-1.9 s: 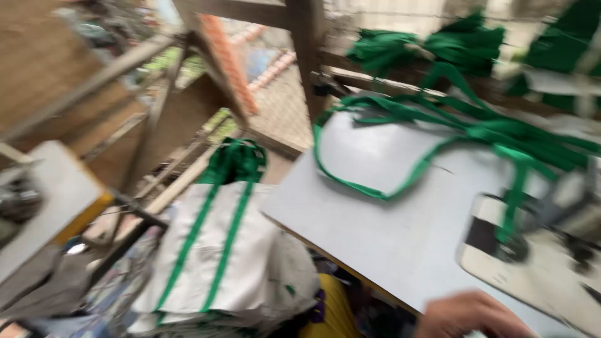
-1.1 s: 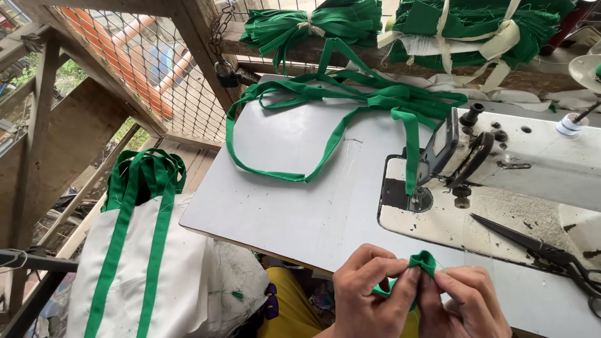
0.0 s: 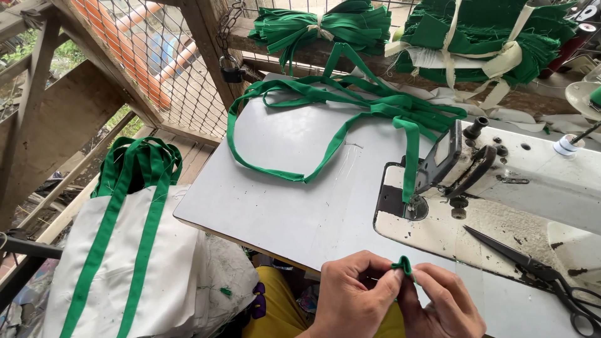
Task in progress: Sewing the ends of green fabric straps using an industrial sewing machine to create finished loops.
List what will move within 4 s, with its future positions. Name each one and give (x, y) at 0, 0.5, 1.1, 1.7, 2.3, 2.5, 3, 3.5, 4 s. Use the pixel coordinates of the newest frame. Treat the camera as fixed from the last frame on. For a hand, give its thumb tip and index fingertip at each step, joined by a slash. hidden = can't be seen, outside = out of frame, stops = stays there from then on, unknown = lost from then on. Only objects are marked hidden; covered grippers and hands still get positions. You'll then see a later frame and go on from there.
green fabric strip: (402, 267) (397, 267) (399, 262) (386, 284) (380, 272) (373, 284) (377, 303) (367, 287) (370, 287)
left hand: (401, 270)/(401, 275) (395, 263)/(398, 270) (392, 259)/(396, 268) (400, 296)/(395, 252) (380, 252)/(380, 249) (380, 252)/(380, 254) (369, 255)/(373, 252) (370, 245)/(371, 244) (375, 251)/(375, 251)
right hand: (403, 269)/(412, 273) (397, 269)/(406, 270) (399, 265)/(406, 267) (404, 288)/(399, 280) (376, 285)/(377, 280) (365, 302)/(360, 307) (389, 310)/(385, 304) (372, 286)/(373, 285) (365, 302)/(367, 288)

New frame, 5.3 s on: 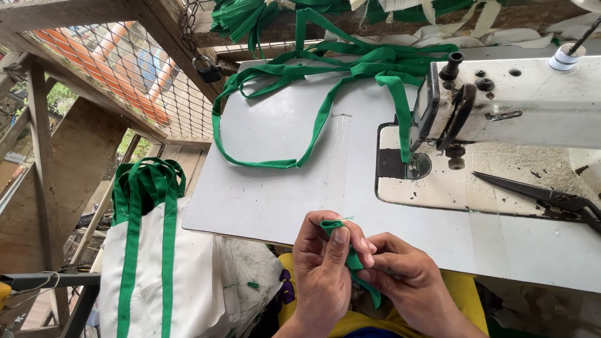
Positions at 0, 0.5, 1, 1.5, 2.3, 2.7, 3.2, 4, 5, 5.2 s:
green fabric strip: (355, 263) (356, 263) (357, 259) (367, 250) (407, 235) (405, 227) (406, 225) (407, 225) (392, 250) (392, 239)
left hand: (341, 229)/(343, 225) (340, 230)/(342, 225) (345, 224)/(346, 220) (359, 202)/(361, 199) (417, 187)/(413, 184) (414, 178)/(406, 178) (409, 174)/(404, 166) (408, 170)/(405, 154) (369, 318)/(382, 307) (361, 319)/(364, 298)
right hand: (363, 275)/(354, 267) (366, 272)/(367, 263) (367, 265)/(367, 248) (375, 251)/(381, 246) (419, 235)/(411, 224) (410, 222)/(403, 213) (412, 209)/(405, 202) (413, 196)/(407, 192) outside/(406, 333) (415, 319)/(410, 313)

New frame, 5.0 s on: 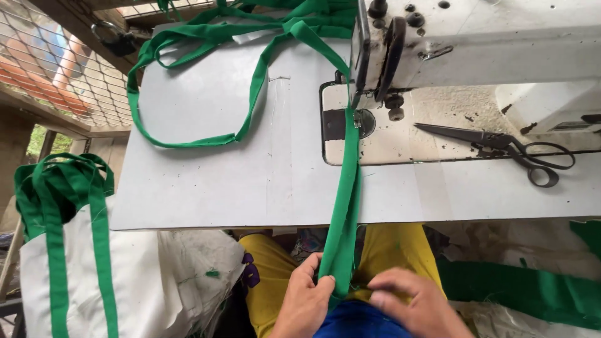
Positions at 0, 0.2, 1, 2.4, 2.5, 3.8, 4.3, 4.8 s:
green fabric strip: (346, 211) (347, 201) (362, 228) (360, 220) (359, 221) hidden (353, 202) (360, 217)
left hand: (331, 281)/(341, 268) (324, 284)/(325, 263) (370, 324)/(375, 331) (356, 295)/(356, 301) (356, 295)/(356, 302) unknown
right hand: (371, 299)/(367, 287) (374, 273)/(370, 268) (371, 294)/(368, 298) (368, 296)/(378, 303) (369, 298)/(377, 304) unknown

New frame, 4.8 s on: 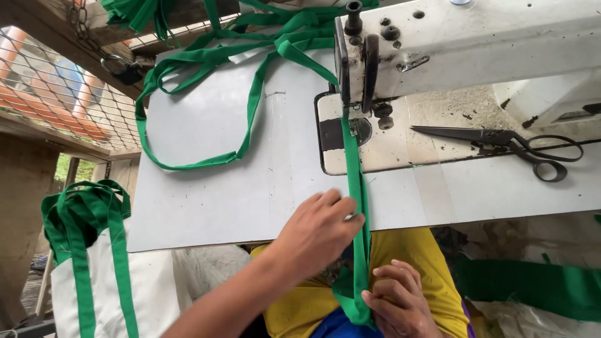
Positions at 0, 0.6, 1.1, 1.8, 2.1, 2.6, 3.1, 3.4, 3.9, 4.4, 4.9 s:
green fabric strip: (360, 225) (357, 238) (360, 237) (361, 249) (361, 250) (359, 225) stops
left hand: (351, 227)/(355, 220) (366, 225)/(346, 227) (357, 213)/(349, 221) (365, 243)/(361, 247) (363, 244)/(353, 247) (351, 161)/(346, 176) (356, 166)/(340, 175) (361, 168)/(344, 176) (352, 168)/(344, 177) (356, 182)/(349, 185) (348, 187)/(352, 192)
right hand: (367, 300)/(363, 299) (370, 300)/(362, 297) (365, 318)/(372, 308) (375, 313)/(366, 298) (375, 307)/(367, 297) (371, 307)/(369, 301) (370, 316)/(368, 305) (370, 313)/(368, 304) (377, 303)/(381, 293) (378, 305)/(363, 289) (365, 315)/(363, 305)

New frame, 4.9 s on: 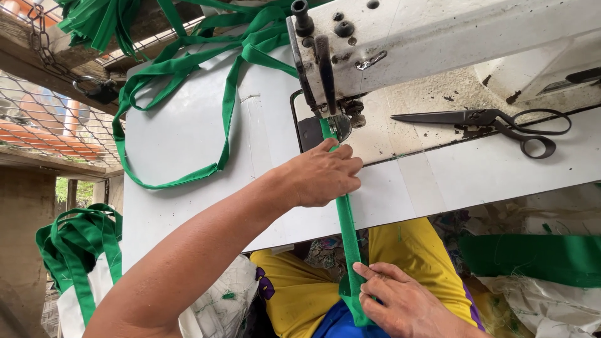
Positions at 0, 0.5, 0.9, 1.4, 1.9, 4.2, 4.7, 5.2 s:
green fabric strip: (347, 223) (340, 199) (346, 220) (348, 221) (347, 222) (348, 205) (337, 179) (340, 193)
left hand: (334, 186)/(339, 190) (361, 257)/(369, 254) (330, 177)/(332, 170) (345, 179)/(336, 188) (342, 184)/(337, 184) (352, 181)/(342, 143) (357, 230)/(347, 189) (354, 230)/(343, 189)

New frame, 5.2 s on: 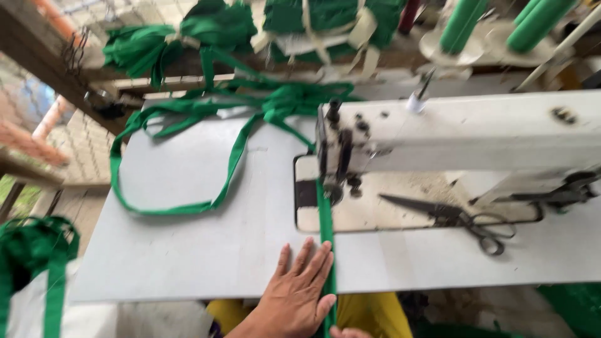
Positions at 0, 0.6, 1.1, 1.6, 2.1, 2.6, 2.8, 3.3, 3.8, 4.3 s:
green fabric strip: (329, 258) (339, 277) (334, 275) (328, 241) (327, 239) (330, 253) (330, 252) (331, 253) (333, 239) (329, 226)
left hand: (336, 297)/(333, 254) (343, 284)/(341, 261) (339, 282)/(337, 260) (331, 242)/(330, 220) (330, 251)/(325, 236) (332, 229)/(324, 236) (335, 228)/(323, 233) (332, 228)/(324, 239) (328, 245)/(328, 231) (333, 245)/(330, 235)

